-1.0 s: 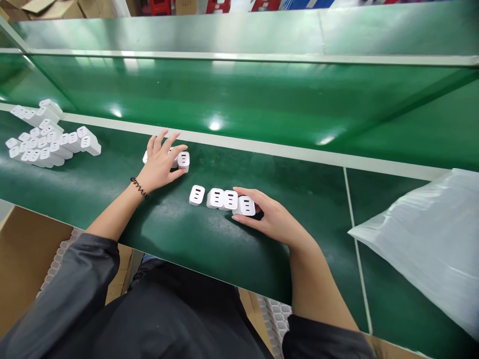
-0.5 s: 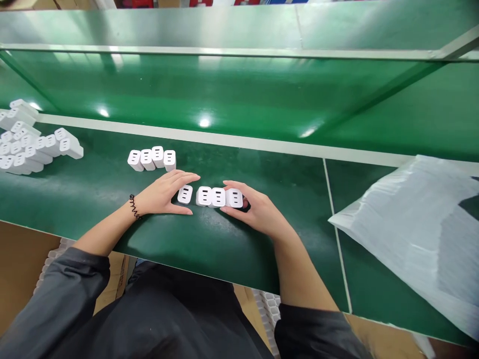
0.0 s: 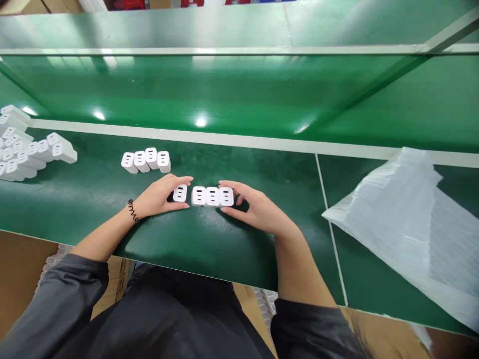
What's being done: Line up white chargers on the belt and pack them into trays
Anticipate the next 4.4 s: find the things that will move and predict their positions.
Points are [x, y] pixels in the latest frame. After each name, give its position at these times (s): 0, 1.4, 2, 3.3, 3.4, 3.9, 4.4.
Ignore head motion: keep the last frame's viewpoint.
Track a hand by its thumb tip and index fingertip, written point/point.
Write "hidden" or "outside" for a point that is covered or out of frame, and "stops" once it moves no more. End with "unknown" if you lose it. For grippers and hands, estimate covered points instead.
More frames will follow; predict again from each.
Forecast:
row of four white charger shells: [204, 195] [191, 209] stops
left hand: [187, 206]/[192, 180] [188, 220]/[194, 199] [187, 215]/[194, 197] [188, 217]/[191, 196] [189, 217]/[191, 196] [189, 220]/[193, 191] [197, 224]/[197, 196]
right hand: [224, 207]/[219, 185] [195, 215]/[195, 201] [193, 215]/[195, 201] [194, 217]/[196, 200] [193, 217]/[195, 199] [206, 223]/[201, 195] [202, 221]/[200, 193]

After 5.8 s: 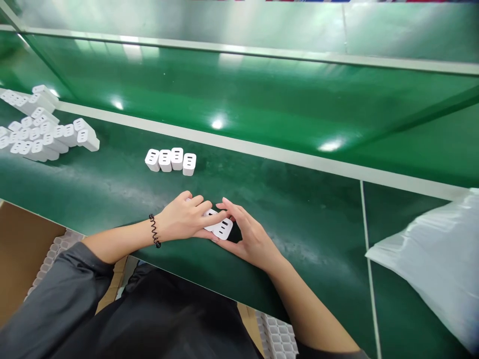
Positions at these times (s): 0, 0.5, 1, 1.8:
row of four white charger shells: [213, 222] [210, 209] [208, 216] [211, 215]
left hand: [219, 238]/[222, 212] [212, 201]/[215, 190] [200, 190]/[213, 198] [199, 187]/[214, 193]
right hand: [214, 235]/[223, 200] [222, 235]/[239, 212] [210, 232]/[214, 215] [212, 226]/[224, 206]

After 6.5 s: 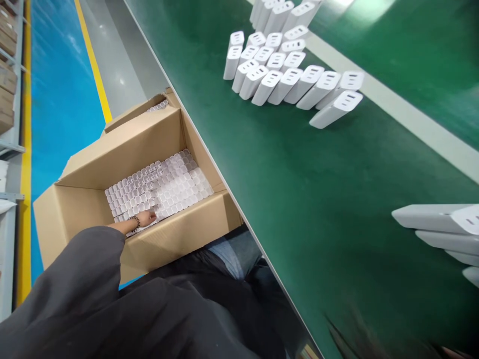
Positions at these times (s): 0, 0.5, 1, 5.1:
left hand: [155, 216]/[153, 213] [167, 209]/[164, 205] [176, 175]/[170, 180] unknown

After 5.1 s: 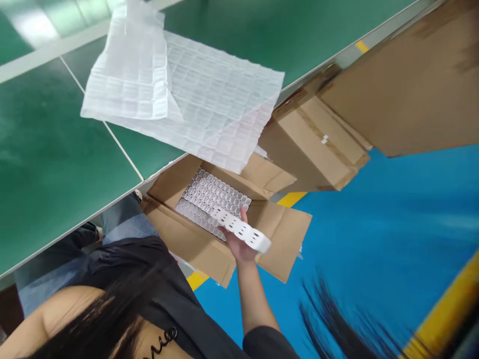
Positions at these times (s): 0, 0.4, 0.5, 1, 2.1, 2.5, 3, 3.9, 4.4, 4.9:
row of four white charger shells: [235, 225] [62, 210] outside outside outside outside outside outside outside outside
single white charger shell: [260, 242] [105, 214] [7, 196] outside outside outside outside outside outside outside
right hand: [243, 219]/[233, 209] [54, 185]/[45, 155] outside outside outside outside outside outside outside outside

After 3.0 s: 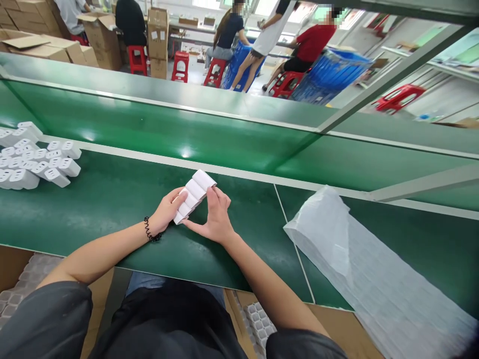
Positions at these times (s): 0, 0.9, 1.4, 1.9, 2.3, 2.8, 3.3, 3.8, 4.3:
row of four white charger shells: [192, 196] [186, 190] [180, 197] [176, 198] [176, 199] [179, 199] stops
single white charger shell: [207, 207] [209, 191] [204, 204] [211, 204] [203, 199] [202, 200] [206, 204] [206, 206] [219, 188]
left hand: [188, 192]/[192, 192] [188, 197]/[187, 183] [183, 207]/[187, 186] [161, 203]/[169, 180] [152, 197]/[169, 184] [170, 214]/[183, 182] [174, 211]/[187, 193] [166, 209]/[180, 186] [165, 211]/[182, 184]
right hand: [184, 217]/[206, 189] [203, 200]/[210, 185] [196, 211]/[193, 190] [208, 209]/[201, 199] [206, 202]/[200, 189] [199, 208]/[195, 191] [198, 212]/[195, 194] [196, 214]/[192, 194] [215, 195]/[221, 177]

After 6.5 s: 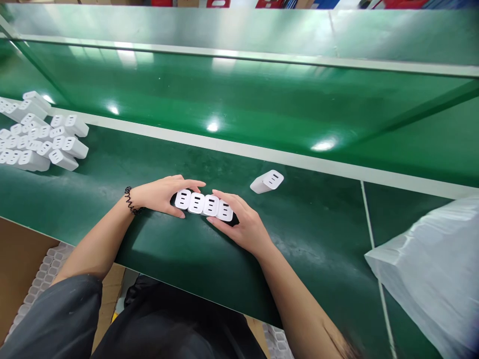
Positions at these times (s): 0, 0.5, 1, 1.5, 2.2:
row of four white charger shells: [204, 204] [208, 208] [208, 209] [173, 224] [162, 244]
left hand: [184, 216]/[204, 186] [219, 228]/[219, 196] [220, 222]/[218, 197] [155, 182]/[185, 205] [165, 263]/[156, 234]
right hand: [211, 217]/[212, 192] [217, 220]/[218, 185] [214, 224]/[218, 181] [218, 244]/[235, 203] [171, 251]/[157, 223]

